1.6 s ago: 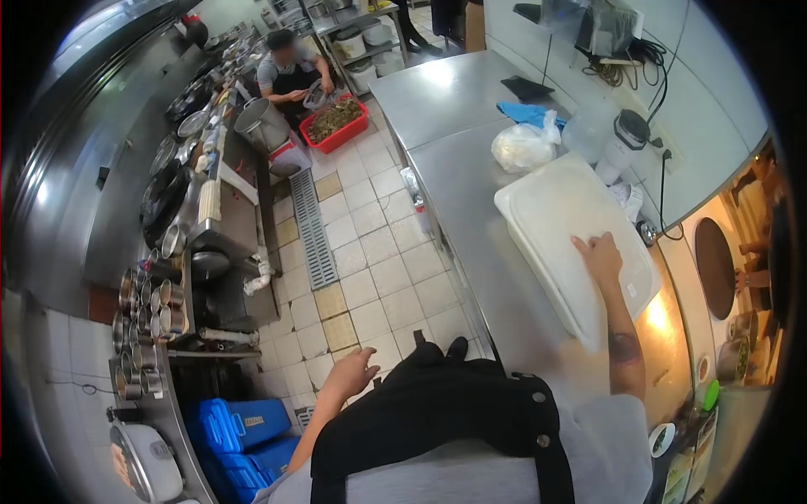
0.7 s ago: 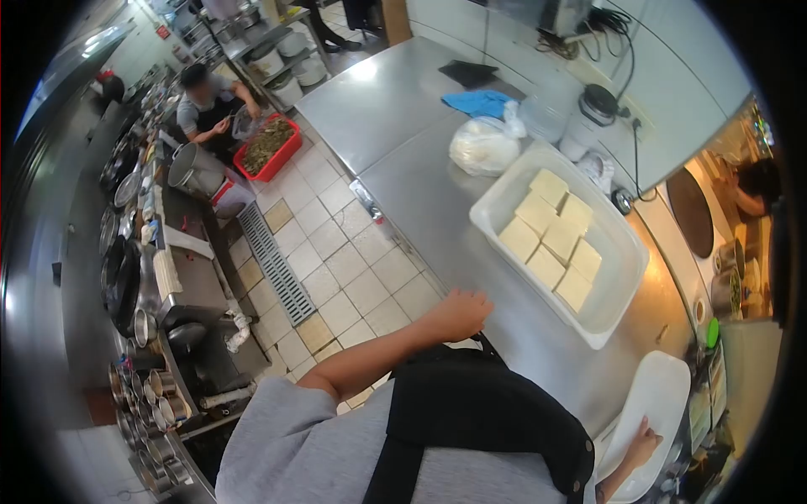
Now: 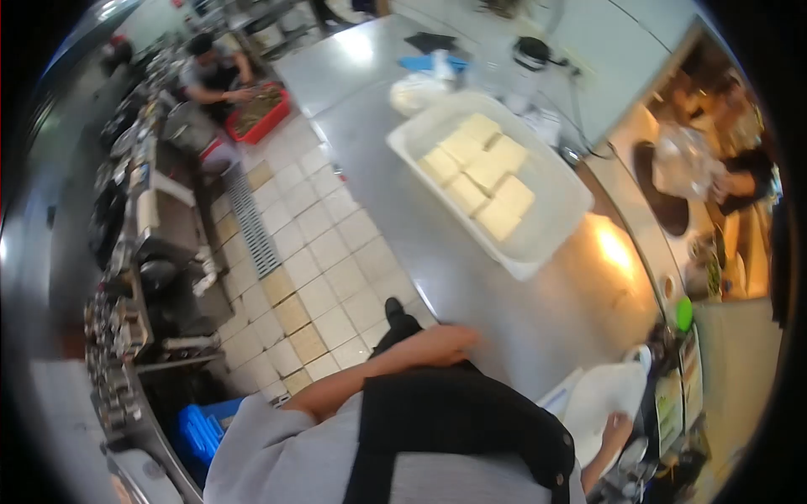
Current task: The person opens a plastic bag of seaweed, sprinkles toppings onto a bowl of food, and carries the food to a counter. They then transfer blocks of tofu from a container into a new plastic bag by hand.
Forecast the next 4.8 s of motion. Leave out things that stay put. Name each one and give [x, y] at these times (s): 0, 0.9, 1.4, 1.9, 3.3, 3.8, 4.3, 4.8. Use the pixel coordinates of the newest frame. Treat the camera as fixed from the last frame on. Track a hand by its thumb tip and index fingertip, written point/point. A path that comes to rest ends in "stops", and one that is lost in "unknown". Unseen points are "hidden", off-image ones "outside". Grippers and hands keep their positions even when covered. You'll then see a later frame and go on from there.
clear plastic bag with blue print: [683, 164] [680, 262] [580, 335] [484, 338] [482, 495] outside outside outside
crumpled clear plastic bag: [683, 164] [693, 261] [581, 328] [563, 420] [631, 437] stops
left hand: [465, 358]/[474, 344] [450, 342]/[447, 338] [544, 384]/[560, 356] [495, 359]/[490, 339] [471, 477]/[474, 466] [410, 489]/[419, 487] [345, 499]/[338, 496] [377, 502]/[382, 503]
right hand: [613, 415]/[617, 416] [672, 277]/[672, 278] [562, 370]/[566, 371] [581, 432]/[586, 427] outside [469, 497]/[469, 492] [407, 499]/[407, 494] [399, 495]/[404, 492]

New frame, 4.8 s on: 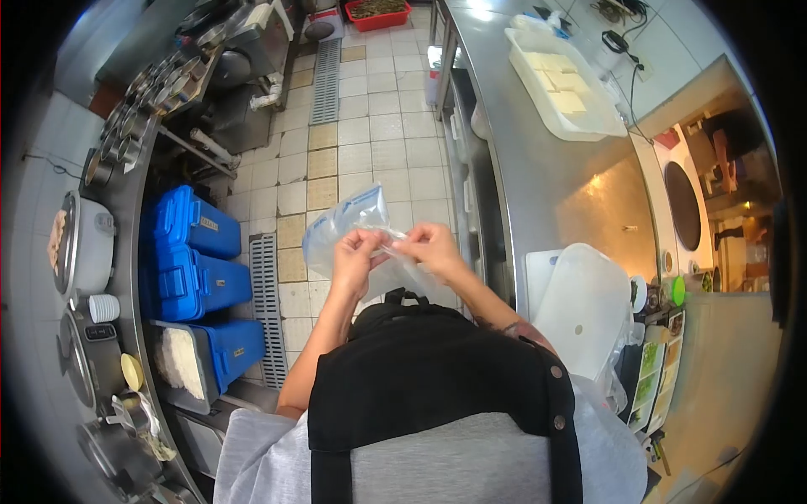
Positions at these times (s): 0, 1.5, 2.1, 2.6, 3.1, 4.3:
clear plastic bag with blue print: [366, 246] [395, 126] [430, 45] [480, 5] [488, 27] [488, 26]
left hand: [376, 231]/[380, 238] [347, 79]/[349, 81] [398, 17]/[401, 17] [449, 1]/[450, 7] outside/[472, 1] outside/[474, 2]
right hand: [401, 243]/[407, 246] [468, 117]/[469, 100] [471, 49]/[465, 38] outside [582, 53]/[585, 56] [580, 95]/[582, 111]

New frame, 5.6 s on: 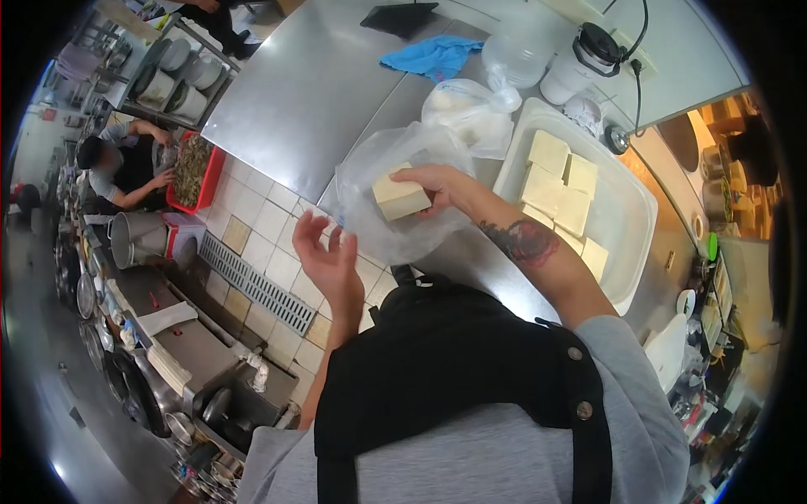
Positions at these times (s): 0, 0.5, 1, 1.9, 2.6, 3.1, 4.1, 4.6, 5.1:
clear plastic bag with blue print: [401, 195] [399, 203] [392, 204] [390, 193] [387, 194] [393, 191] [387, 192] [395, 195] [368, 189]
tofu block: [400, 193] [382, 190] [370, 165] [368, 181] [369, 167] [389, 165] stops
tofu block: [593, 260] [593, 260] [593, 260] [593, 260] [593, 260] [593, 260] [586, 258] [627, 260] [383, 200]
left hand: [352, 233]/[311, 214] [415, 261]/[401, 246] [389, 232]/[389, 242] [429, 218]/[439, 215] [426, 234]/[445, 235] [417, 238]/[431, 239] [351, 214]/[342, 198] [362, 203]/[351, 194] [322, 201]/[320, 191]
right hand: [390, 179]/[391, 189] [382, 171]/[378, 182] [375, 164]/[366, 156] [364, 165]/[363, 164] [370, 161]/[377, 161] [400, 164]/[414, 159] [591, 246]/[591, 262] [633, 249]/[625, 249] [393, 181]/[384, 188]

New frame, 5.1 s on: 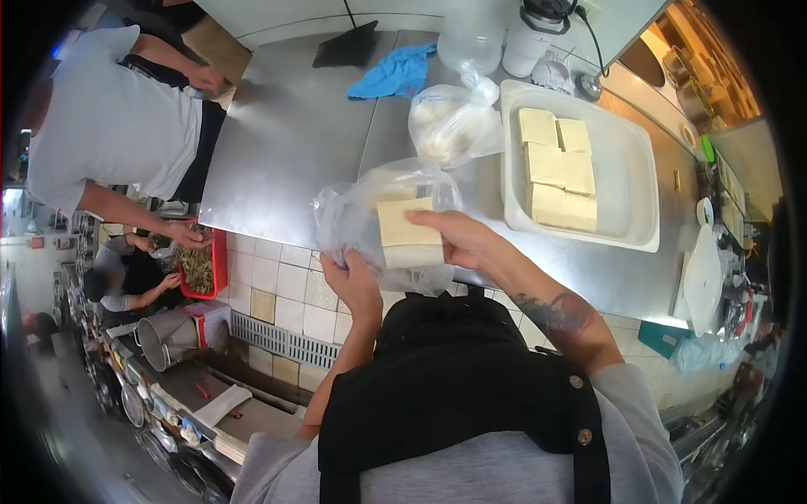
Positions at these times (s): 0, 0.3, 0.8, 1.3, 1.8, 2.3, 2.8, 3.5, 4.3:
clear plastic bag with blue print: [386, 224] [381, 232] [382, 234] [400, 234] [399, 232] [404, 232] [406, 234] [424, 223] [429, 223]
tofu block: [410, 232] [379, 236] [388, 231] [390, 228] [394, 225] stops
tofu block: [579, 212] [579, 212] [579, 212] [579, 212] [579, 212] [579, 212] [579, 212] [579, 212] [598, 214]
left hand: [348, 252]/[342, 243] [346, 261]/[339, 256] [340, 264]/[335, 261] [387, 278]/[387, 276] [382, 272]/[384, 276] [387, 271]/[386, 280] [374, 264]/[364, 264] [433, 184]/[448, 144] [490, 213]/[481, 214]
right hand: [413, 211]/[404, 220] [382, 222]/[376, 226] [390, 221]/[388, 224] [392, 216]/[397, 219] [394, 225]/[418, 205] [406, 257]/[417, 213] [435, 264]/[435, 221] [578, 191]/[575, 201] [601, 204]/[600, 210]

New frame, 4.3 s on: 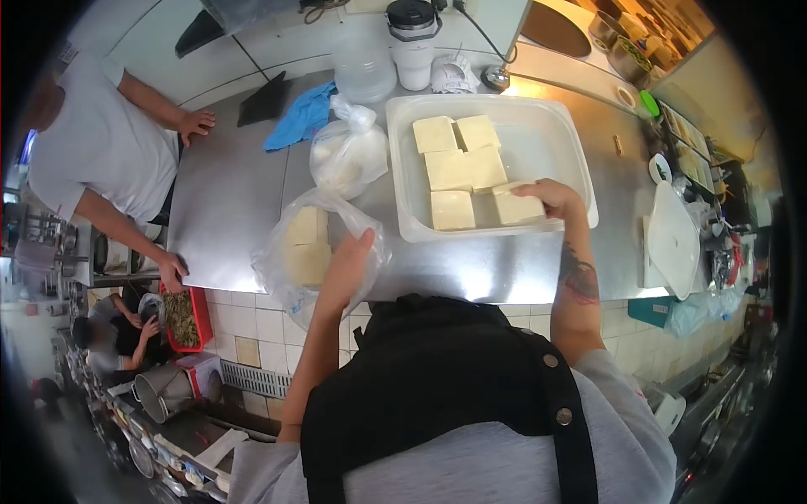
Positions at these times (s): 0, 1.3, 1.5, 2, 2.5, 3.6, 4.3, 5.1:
clear plastic bag with blue print: [320, 255] [330, 248] [330, 250] [329, 250] [330, 250] [349, 261] [347, 265] [353, 267]
tofu block: [517, 204] [346, 221] [330, 220] [337, 224] [344, 225] [357, 253] [354, 259] [359, 251]
left hand: [370, 234]/[375, 235] [376, 298]/[379, 291] [378, 294]/[381, 286] [379, 293]/[383, 284] [370, 291]/[377, 275] [388, 316]/[393, 294] [418, 269]/[413, 268] [412, 329]/[385, 299]
right hand: [515, 193]/[521, 199] [347, 227]/[343, 219] [331, 231]/[343, 214] [323, 214]/[348, 210] [341, 240]/[365, 220] [386, 279]/[381, 271] [355, 247]/[336, 245] [513, 141]/[523, 143]

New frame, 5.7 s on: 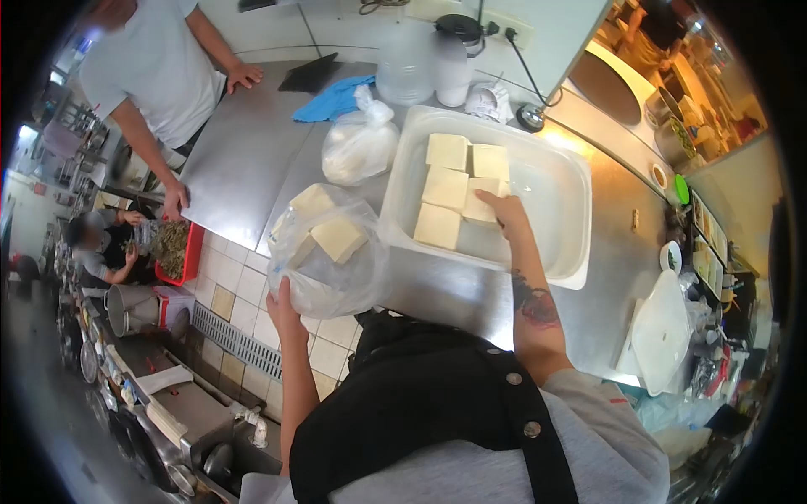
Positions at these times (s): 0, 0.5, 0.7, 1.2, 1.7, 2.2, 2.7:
clear plastic bag with blue print: [328, 251] [332, 243] [326, 242] [320, 240] [304, 241] [303, 239] [315, 241]
tofu block: [338, 238] [338, 238] [338, 238] [298, 251] stops
tofu block: [483, 199] [526, 199] [491, 192] [335, 232] stops
left hand: [284, 279]/[278, 281] [267, 217]/[287, 214] [280, 214]/[286, 217] [266, 263]/[267, 258] [260, 267]/[263, 255] [258, 262]/[258, 253] [293, 284]/[288, 273]
right hand: [478, 194]/[484, 202] [531, 189]/[520, 189] [498, 178]/[486, 174] [281, 255]/[309, 228] [287, 253]/[311, 223] [311, 250]/[307, 240] [317, 257]/[307, 241]

